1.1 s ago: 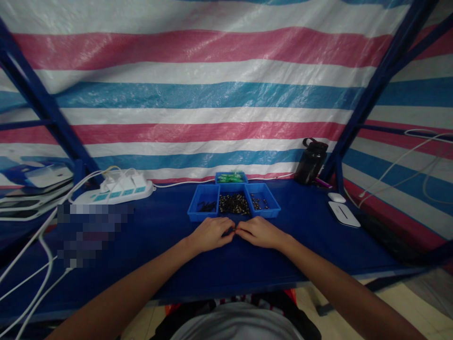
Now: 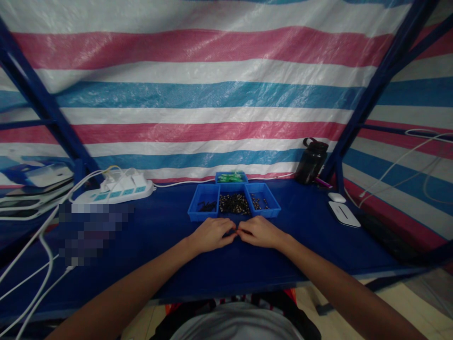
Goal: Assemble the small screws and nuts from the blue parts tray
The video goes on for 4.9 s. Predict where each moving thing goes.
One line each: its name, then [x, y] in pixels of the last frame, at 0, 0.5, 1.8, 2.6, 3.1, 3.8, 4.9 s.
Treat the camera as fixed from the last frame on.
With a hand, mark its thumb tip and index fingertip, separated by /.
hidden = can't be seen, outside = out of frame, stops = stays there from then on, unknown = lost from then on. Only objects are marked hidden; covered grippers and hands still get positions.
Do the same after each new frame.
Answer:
small black screw with brass nut: [236, 230] [235, 229] [233, 230] [236, 230] [234, 229] [235, 229] [255, 202]
right hand: [240, 233]/[243, 237] [240, 233]/[241, 235] [238, 232]/[238, 235] [238, 233]/[239, 236] [239, 233]/[240, 235] [239, 233]/[241, 235] [259, 203]/[261, 205]

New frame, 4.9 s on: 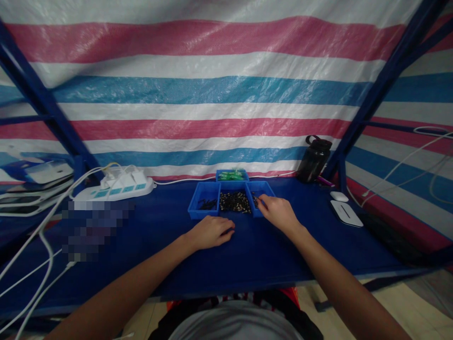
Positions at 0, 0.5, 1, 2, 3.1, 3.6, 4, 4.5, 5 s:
right hand: [260, 202]/[261, 203] [251, 211]/[253, 213] [247, 220]/[245, 210] [247, 222]/[248, 222] [240, 231]/[238, 234] [240, 230]/[237, 231] [238, 231]/[237, 233] stops

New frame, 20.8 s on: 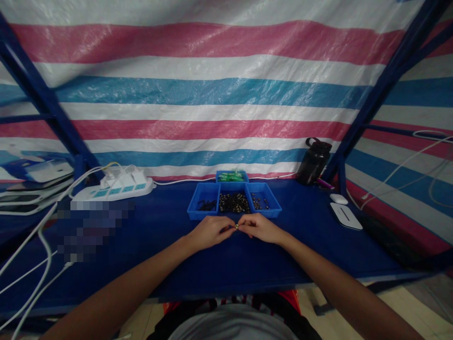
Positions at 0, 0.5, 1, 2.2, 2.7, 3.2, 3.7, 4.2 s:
left hand: [234, 231]/[235, 229] [235, 231]/[236, 231] [235, 232]/[235, 230] [234, 232]/[235, 229] [233, 230]/[235, 224] [230, 229]/[229, 221] [232, 229]/[233, 217] [232, 228]/[230, 216]
right hand: [238, 228]/[239, 231] [240, 230]/[238, 231] [238, 229]/[237, 231] [239, 232]/[238, 234] [243, 222]/[241, 223] [261, 202]/[262, 204] [247, 218]/[244, 218] [244, 226]/[241, 228]

